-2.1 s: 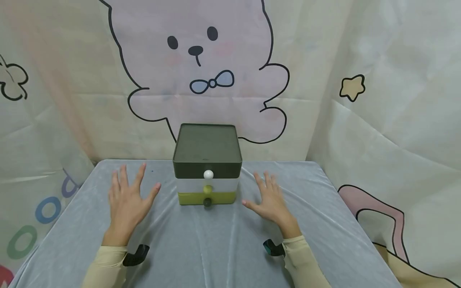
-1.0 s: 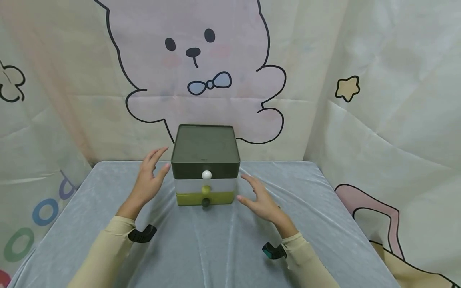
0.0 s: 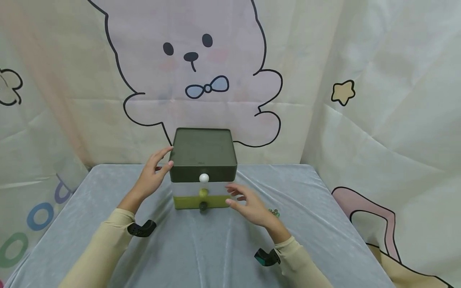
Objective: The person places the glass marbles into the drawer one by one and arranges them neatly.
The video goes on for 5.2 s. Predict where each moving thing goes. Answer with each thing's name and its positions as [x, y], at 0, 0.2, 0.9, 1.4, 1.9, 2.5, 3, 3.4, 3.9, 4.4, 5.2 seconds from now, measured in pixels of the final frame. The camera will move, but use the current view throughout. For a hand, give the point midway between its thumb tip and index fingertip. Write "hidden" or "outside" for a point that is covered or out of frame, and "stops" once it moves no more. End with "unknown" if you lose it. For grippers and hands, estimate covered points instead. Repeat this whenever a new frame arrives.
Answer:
right hand: [229, 194] [226, 196] [218, 195] [211, 191] [208, 187] [205, 181] [204, 181] [204, 181] [204, 182] [204, 183] [204, 187]

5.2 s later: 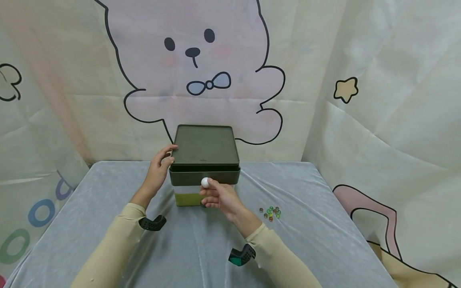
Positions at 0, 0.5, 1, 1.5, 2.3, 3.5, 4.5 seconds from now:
dark green drawer with white knob: [205, 176] [205, 178] [205, 180] [204, 182] [204, 186] [203, 192] [203, 198]
right hand: [206, 185] [206, 188] [206, 190] [205, 194] [204, 201] [202, 212] [202, 223]

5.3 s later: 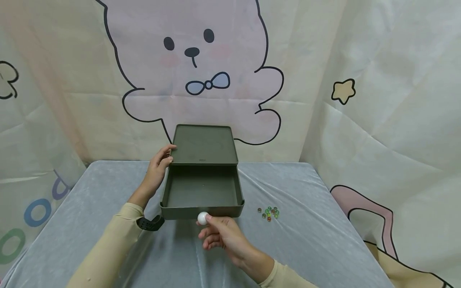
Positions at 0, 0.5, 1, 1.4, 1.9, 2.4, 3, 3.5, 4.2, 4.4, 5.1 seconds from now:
right hand: [202, 222] [205, 232] [222, 234] [238, 229] [257, 214] [272, 197] [281, 190] [285, 190] [284, 210] [283, 212] [281, 214]

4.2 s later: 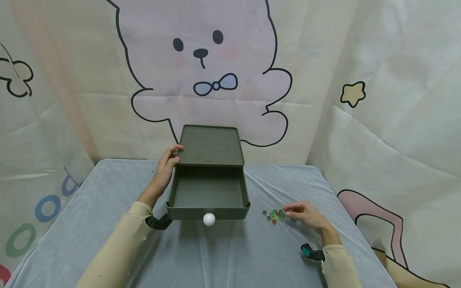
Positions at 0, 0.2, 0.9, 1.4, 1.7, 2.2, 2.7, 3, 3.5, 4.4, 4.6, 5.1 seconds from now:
clear greenish glass marble: [282, 215] [282, 215] [282, 215] [283, 215] [283, 215] [284, 213] [284, 204] [281, 197] [274, 190] [258, 184] [254, 185] [246, 186]
right hand: [290, 213] [289, 216] [287, 217] [287, 217] [287, 217] [288, 216] [289, 205] [285, 199] [278, 193] [262, 186] [258, 187] [250, 188]

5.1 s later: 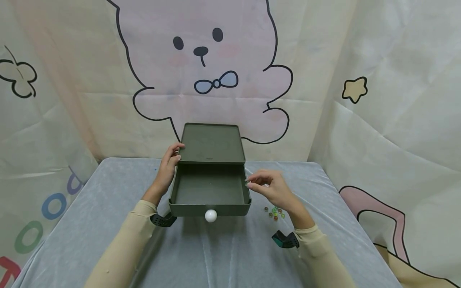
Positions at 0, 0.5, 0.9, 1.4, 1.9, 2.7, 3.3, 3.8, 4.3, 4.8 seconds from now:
clear greenish glass marble: [247, 183] [241, 185] [240, 186] [238, 200] hidden hidden hidden hidden hidden hidden
right hand: [251, 185] [246, 188] [244, 189] [245, 188] [254, 185] [270, 189] [278, 188] [283, 193] [286, 203] [286, 206]

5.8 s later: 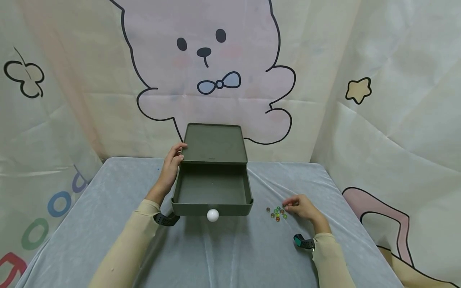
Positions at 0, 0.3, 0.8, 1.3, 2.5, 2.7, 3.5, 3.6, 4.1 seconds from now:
clear tinted glass marble: [284, 206] [284, 205] [284, 201] [280, 197] [271, 192] [270, 191] [268, 187] [267, 187] [263, 185]
right hand: [288, 209] [288, 208] [288, 203] [283, 199] [275, 195] [274, 195] [272, 191] [271, 190] [267, 189]

